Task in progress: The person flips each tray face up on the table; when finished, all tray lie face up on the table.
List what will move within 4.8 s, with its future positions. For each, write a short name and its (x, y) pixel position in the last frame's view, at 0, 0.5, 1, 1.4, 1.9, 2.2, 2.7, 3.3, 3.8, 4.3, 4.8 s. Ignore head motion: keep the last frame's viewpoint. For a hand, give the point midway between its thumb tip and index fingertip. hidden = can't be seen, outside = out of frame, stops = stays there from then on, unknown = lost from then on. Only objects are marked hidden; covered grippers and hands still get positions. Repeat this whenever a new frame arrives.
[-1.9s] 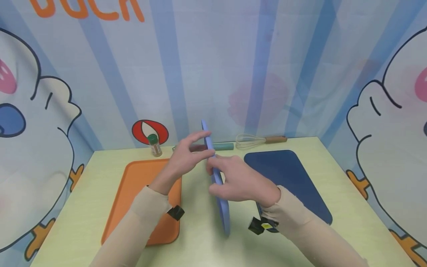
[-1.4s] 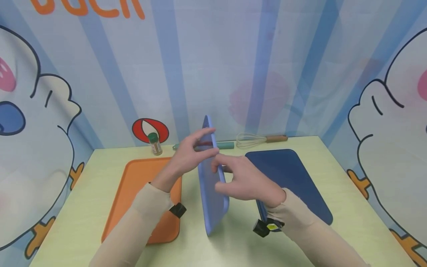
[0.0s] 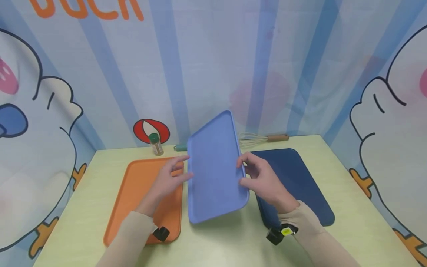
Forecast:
light blue tray: (216, 169) (220, 167) (220, 166) (220, 167) (217, 169) (217, 171) (218, 176) (219, 182) (219, 185) (219, 190) (219, 191)
left hand: (193, 162) (193, 171) (191, 172) (191, 173) (189, 173) (189, 174) (190, 178) (190, 185) (191, 188) (192, 191) (192, 192)
right hand: (238, 171) (247, 168) (248, 169) (247, 167) (243, 171) (243, 173) (245, 178) (245, 184) (246, 189) (246, 191) (245, 193)

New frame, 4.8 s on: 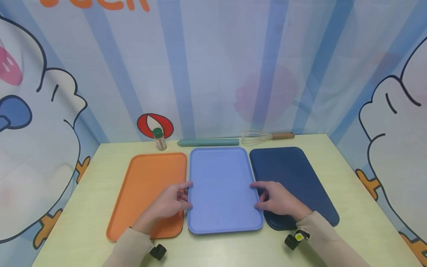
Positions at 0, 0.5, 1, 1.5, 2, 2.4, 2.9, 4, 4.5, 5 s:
left hand: (195, 189) (195, 190) (197, 189) (198, 189) (198, 189) (199, 190) (199, 190) (210, 185) (232, 188) (249, 188)
right hand: (249, 191) (249, 191) (249, 192) (249, 192) (248, 193) (248, 193) (248, 191) (259, 184) (274, 179) (289, 176)

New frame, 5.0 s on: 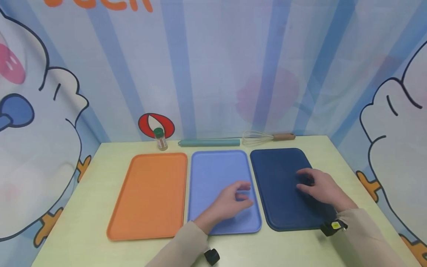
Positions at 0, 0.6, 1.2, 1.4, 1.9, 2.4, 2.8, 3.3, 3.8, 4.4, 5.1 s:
left hand: (249, 188) (264, 181) (269, 178) (270, 178) (274, 178) stops
right hand: (289, 177) (303, 175) (307, 180) (308, 180) (307, 182) (307, 184) (304, 183) stops

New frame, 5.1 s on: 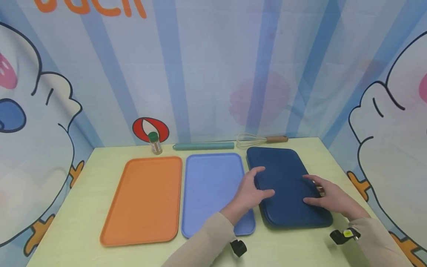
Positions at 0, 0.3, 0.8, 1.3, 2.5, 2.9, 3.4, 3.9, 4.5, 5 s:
dark navy tray: (288, 186) (288, 186) (289, 185) (290, 185) (291, 184) (291, 183) (289, 181) (288, 178) (290, 175) (297, 175)
left hand: (265, 175) (263, 173) (261, 171) (259, 170) (263, 170) (264, 168) (265, 162) (267, 158) (265, 158) (270, 160)
right hand: (295, 184) (293, 184) (287, 185) (270, 184) (260, 197) (264, 195) (265, 191) (270, 185) (278, 177) (288, 170)

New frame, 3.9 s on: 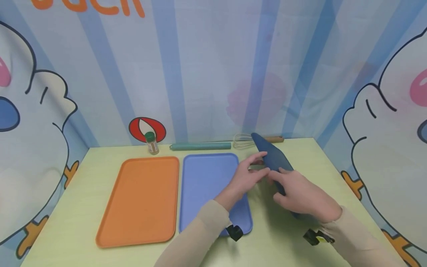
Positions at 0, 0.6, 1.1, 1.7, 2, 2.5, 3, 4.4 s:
dark navy tray: (284, 177) (286, 174) (293, 175) (291, 175) (293, 176) (291, 175) (290, 172) (294, 167)
left hand: (264, 158) (262, 158) (267, 160) (278, 150) (280, 148) (286, 148) (287, 149) (257, 169)
right hand: (266, 184) (274, 177) (284, 170) (283, 170) (284, 168) (289, 165) (299, 158) (314, 158)

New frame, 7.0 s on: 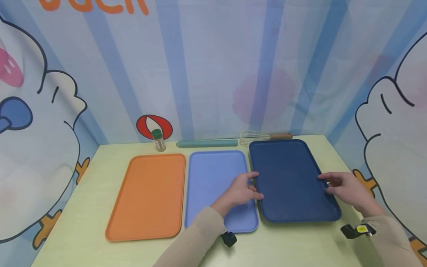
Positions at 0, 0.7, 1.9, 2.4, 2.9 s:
left hand: (257, 180) (258, 179) (266, 183) unknown

